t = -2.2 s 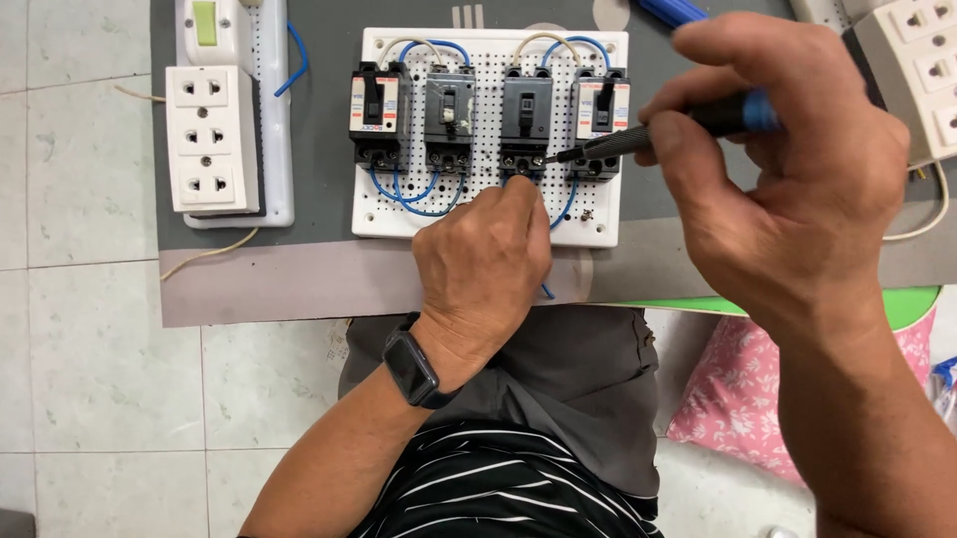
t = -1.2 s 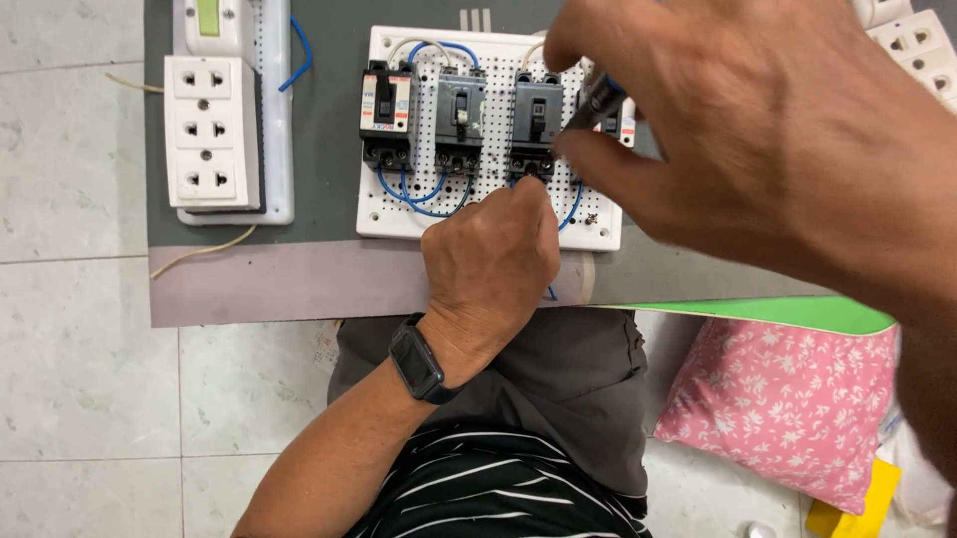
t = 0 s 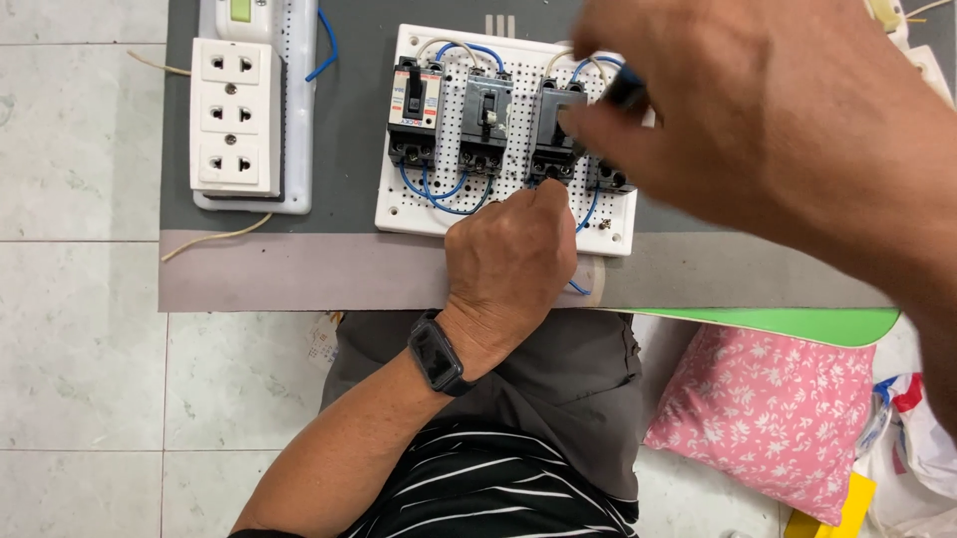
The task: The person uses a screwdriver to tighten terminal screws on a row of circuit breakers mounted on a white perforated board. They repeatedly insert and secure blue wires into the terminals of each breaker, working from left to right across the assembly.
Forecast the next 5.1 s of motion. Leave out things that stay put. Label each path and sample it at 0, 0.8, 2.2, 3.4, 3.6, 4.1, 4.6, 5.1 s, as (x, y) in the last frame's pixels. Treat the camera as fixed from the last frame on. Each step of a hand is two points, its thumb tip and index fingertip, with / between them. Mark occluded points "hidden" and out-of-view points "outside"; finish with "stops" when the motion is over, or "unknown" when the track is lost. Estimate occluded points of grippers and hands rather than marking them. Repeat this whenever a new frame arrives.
black precision screwdriver with blue cap: (613, 102) hidden (609, 102) (610, 97) (611, 96) (601, 123) (605, 124) (619, 118)
left hand: (546, 200)/(542, 225) (544, 199)/(542, 231) (546, 195)/(542, 220) (546, 194)/(545, 208) (555, 197)/(547, 203) (553, 194)/(543, 232) (553, 190)/(544, 230) (550, 190)/(546, 223)
right hand: (596, 99)/(616, 69) (592, 111)/(593, 96) (590, 117)/(567, 75) unknown

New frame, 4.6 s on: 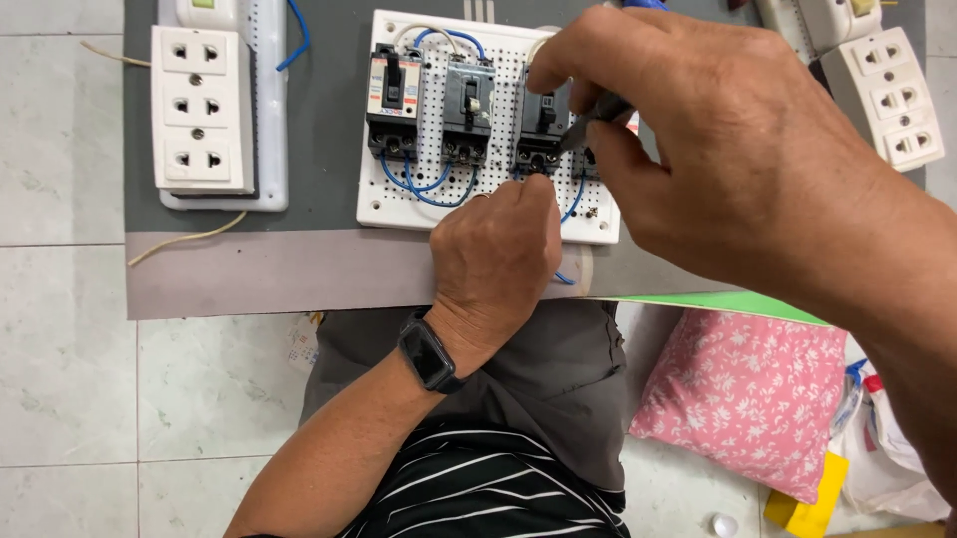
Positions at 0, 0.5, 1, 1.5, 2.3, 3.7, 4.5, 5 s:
black precision screwdriver with blue cap: (591, 121) (605, 115) (595, 93) (584, 107) (602, 86) (626, 89) stops
left hand: (536, 187)/(528, 228) (533, 187)/(530, 222) (532, 192)/(531, 209) (533, 190)/(529, 231) (525, 188)/(527, 234) (520, 190)/(530, 230) (530, 188)/(532, 228) (531, 188)/(533, 214)
right hand: (613, 118)/(547, 72) (597, 110)/(555, 60) (582, 88)/(543, 51) (604, 112)/(535, 77) (626, 80)/(552, 31) (637, 77)/(595, 15) (639, 85)/(571, 36) (582, 94)/(583, 45)

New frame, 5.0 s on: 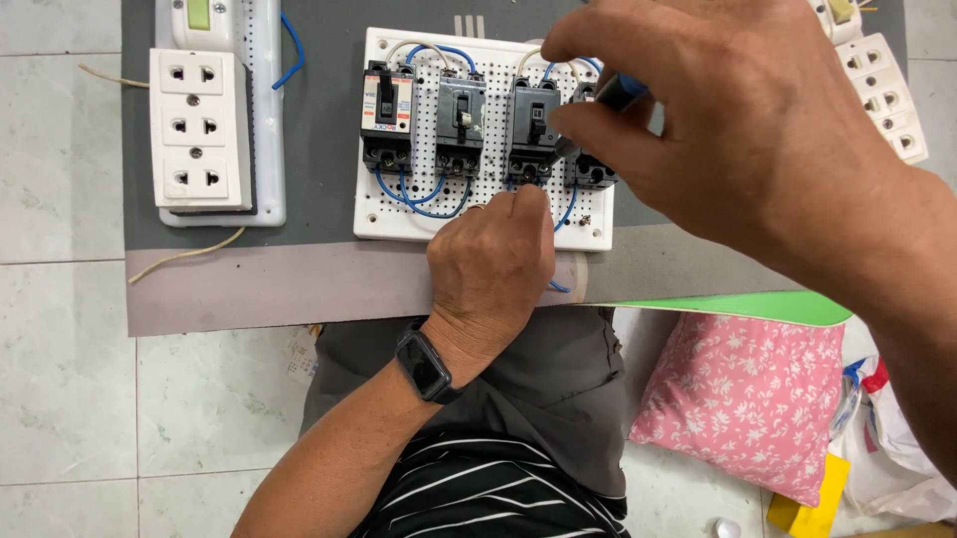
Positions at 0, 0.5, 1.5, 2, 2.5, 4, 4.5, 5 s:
black precision screwdriver with blue cap: (603, 105) (594, 97) (589, 98) (587, 102) (600, 104) (581, 108) (620, 122) (577, 138)
left hand: (522, 197)/(524, 223) (524, 201)/(523, 223) (521, 201)/(521, 228) (523, 201)/(523, 232) (522, 199)/(524, 230) (515, 201)/(522, 242) (520, 201)/(527, 247) (555, 212)/(528, 236)
right hand: (565, 107)/(565, 61) (552, 100)/(539, 50) (553, 100)/(529, 45) (570, 99)/(529, 45) (554, 86)/(589, 71) (604, 109)/(646, 83) (623, 124)/(680, 106) (619, 109)/(676, 112)

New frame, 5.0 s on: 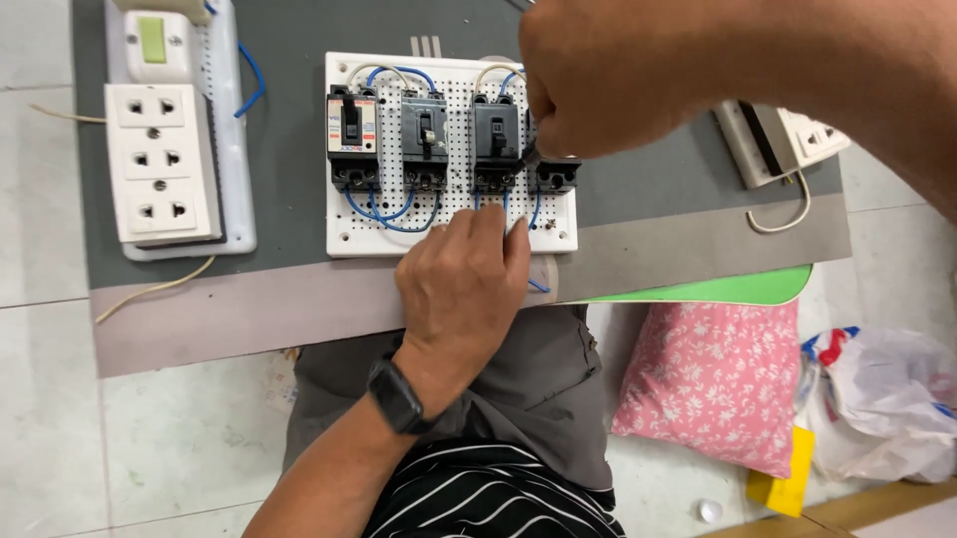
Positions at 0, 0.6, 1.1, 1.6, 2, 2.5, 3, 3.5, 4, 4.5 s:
black precision screwdriver with blue cap: (531, 149) (506, 151) (487, 153) (490, 182) (502, 174) (495, 176) (493, 163) (483, 164) (494, 142) (554, 117)
blue wire with a free end: (532, 282) (491, 196) (483, 195) (480, 201) (490, 203) (491, 200) (488, 199) (487, 200) (524, 297) (502, 268)
left hand: (518, 220)/(494, 244) (465, 216)/(484, 242) (462, 218)/(479, 240) (468, 222)/(479, 244) (472, 230)/(487, 248) (470, 225)/(487, 247) (472, 225)/(487, 246) (470, 226)/(485, 246) (520, 226)/(479, 236) (490, 247)/(475, 244)
right hand: (568, 121)/(618, 122) (534, 139)/(577, 148) (520, 143)/(598, 140) (579, 197)/(570, 179) (536, 155)/(594, 154) (539, 136)/(596, 141) (519, 152)/(562, 133) (512, 145)/(540, 148) (487, 90)/(476, 104) (563, 105)/(538, 66)

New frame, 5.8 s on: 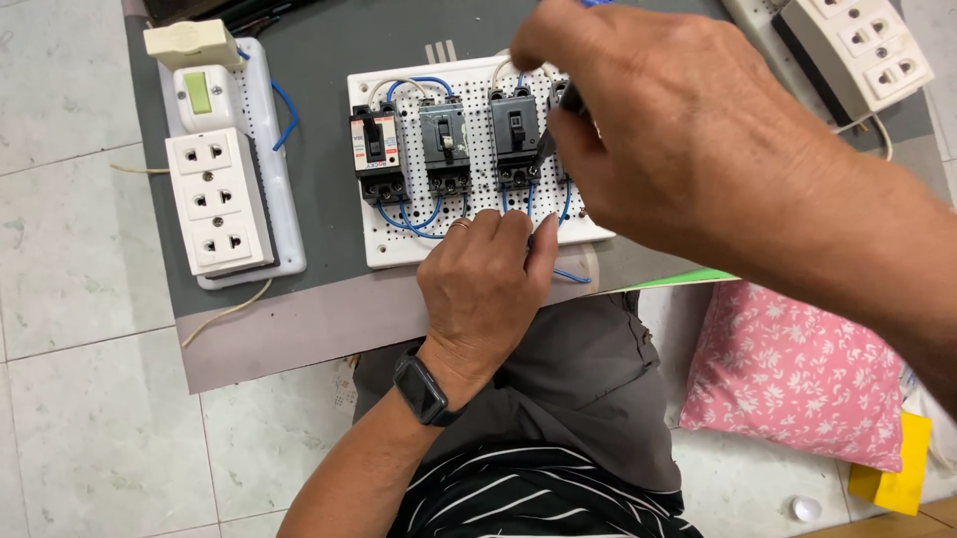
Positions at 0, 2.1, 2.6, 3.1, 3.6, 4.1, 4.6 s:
black precision screwdriver with blue cap: (559, 120) (718, 143) (718, 143) (718, 143) hidden hidden hidden
blue-handled screwdriver: (594, 9) (594, 9) outside outside (598, 75) (580, 83) (566, 93)
right hand: (566, 103)/(531, 56) (780, 110)/(777, 92) (776, 162)/(758, 153) outside (570, 45)/(600, 35) (548, 56)/(572, 60) (521, 77)/(565, 70)

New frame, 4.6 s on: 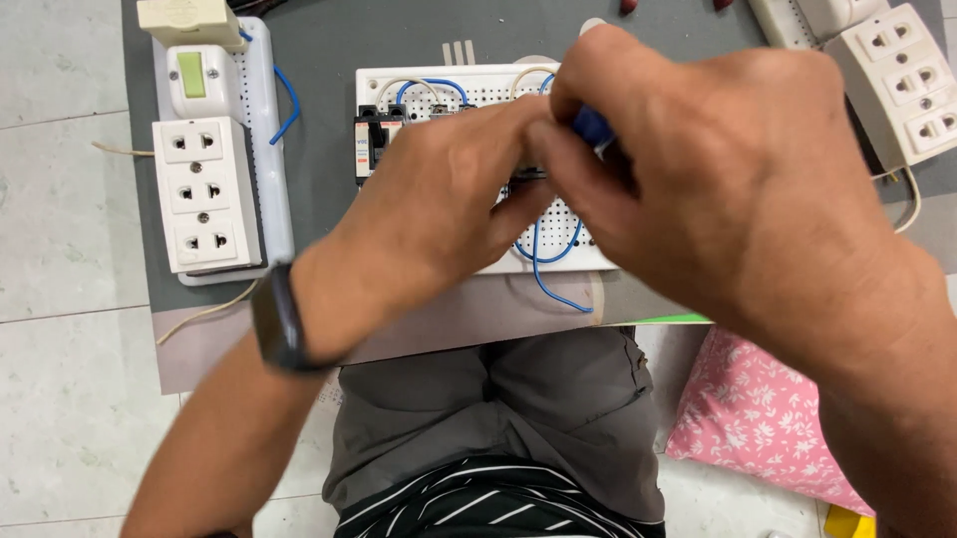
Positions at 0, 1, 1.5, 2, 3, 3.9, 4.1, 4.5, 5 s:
blue-handled screwdriver: (591, 129) (563, 142) (574, 153) (549, 153) (581, 135) (546, 137) (559, 138) (563, 141) hidden
blue wire with a free end: (538, 278) (564, 296) stops
left hand: (543, 178)/(546, 148) (517, 228)/(519, 258) (512, 225)/(520, 267) stops
right hand: (544, 106)/(594, 105) (556, 133)/(512, 94) (578, 149)/(523, 111) (562, 153)/(486, 119) (530, 155)/(586, 83) (518, 148)/(601, 116) (531, 141)/(578, 123) (532, 130)/(531, 88) (574, 167)/(558, 176)

